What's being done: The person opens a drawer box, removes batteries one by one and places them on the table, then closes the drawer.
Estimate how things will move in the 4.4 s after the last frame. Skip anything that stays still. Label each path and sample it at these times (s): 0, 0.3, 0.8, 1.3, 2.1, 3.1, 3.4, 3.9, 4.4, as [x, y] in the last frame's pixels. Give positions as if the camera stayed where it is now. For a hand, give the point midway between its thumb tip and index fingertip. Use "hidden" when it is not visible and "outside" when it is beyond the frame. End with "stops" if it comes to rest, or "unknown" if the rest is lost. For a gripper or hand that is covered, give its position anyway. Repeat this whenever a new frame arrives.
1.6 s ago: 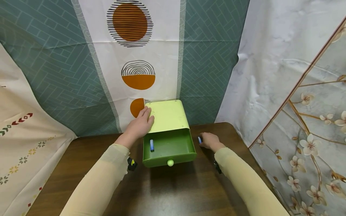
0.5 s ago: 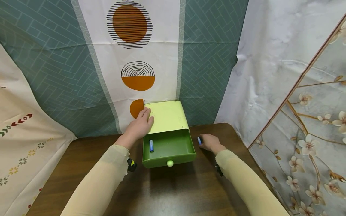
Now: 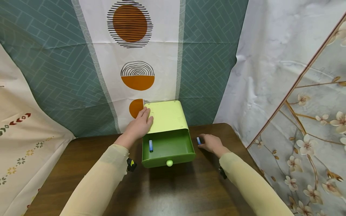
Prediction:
right hand: [197, 142] [200, 140] [202, 138] [204, 137] [199, 134] [185, 135] [181, 137] [171, 141] [164, 142]

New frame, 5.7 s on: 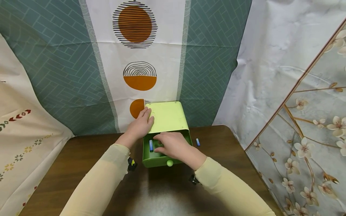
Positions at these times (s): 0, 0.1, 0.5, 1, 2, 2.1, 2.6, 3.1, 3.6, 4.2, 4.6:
small blue battery: [151, 145] [151, 145] [151, 145] [151, 146] [152, 147] [153, 147] [156, 146] [158, 146] [162, 144] [167, 142] [173, 140]
right hand: [153, 147] [152, 147] [150, 148] [150, 150] [153, 152] [153, 152] [155, 151] [157, 151] [161, 150] [166, 148] [171, 144]

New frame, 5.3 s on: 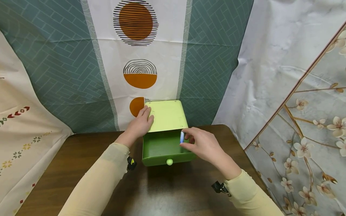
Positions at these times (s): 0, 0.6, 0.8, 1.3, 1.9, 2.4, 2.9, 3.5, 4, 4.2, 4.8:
small blue battery: [182, 137] [192, 137] [195, 137] [201, 141] [206, 146] [207, 152] [207, 156] [207, 155] [207, 152] [207, 150] [203, 145]
right hand: [180, 140] [189, 140] [193, 141] [199, 144] [204, 149] [206, 155] [206, 158] [205, 156] [206, 154] [207, 153] [201, 145]

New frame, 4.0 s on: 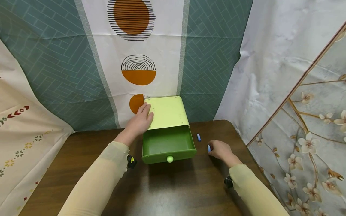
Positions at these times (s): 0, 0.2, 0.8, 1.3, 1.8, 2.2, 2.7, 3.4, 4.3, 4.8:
small blue battery: [209, 148] [209, 147] [205, 141] [203, 137] stops
right hand: [207, 151] [208, 150] [203, 141] [202, 138] stops

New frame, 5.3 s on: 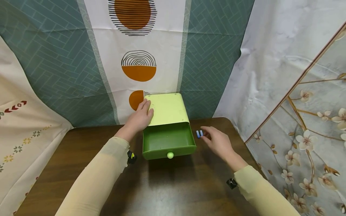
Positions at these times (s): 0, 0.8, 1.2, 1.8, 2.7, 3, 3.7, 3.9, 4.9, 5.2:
green drawer with round knob: [169, 142] [169, 142] [169, 142] [169, 142] [169, 142] [169, 142] [169, 141] [169, 141] [168, 137] [168, 134]
right hand: [199, 133] [198, 137] [197, 139] [195, 144] [179, 155] [172, 158] [168, 157] [168, 157] [166, 149] [166, 144]

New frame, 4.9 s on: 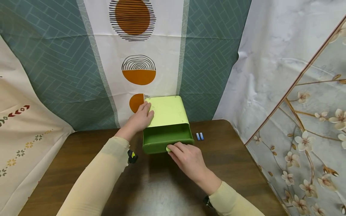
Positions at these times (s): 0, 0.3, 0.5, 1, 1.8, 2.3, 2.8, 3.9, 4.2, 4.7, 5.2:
green drawer with round knob: [168, 139] [168, 137] [167, 134] [167, 132] stops
right hand: [166, 151] [166, 146] [166, 143] [165, 136] [164, 133] [164, 135] [165, 140] [166, 145] stops

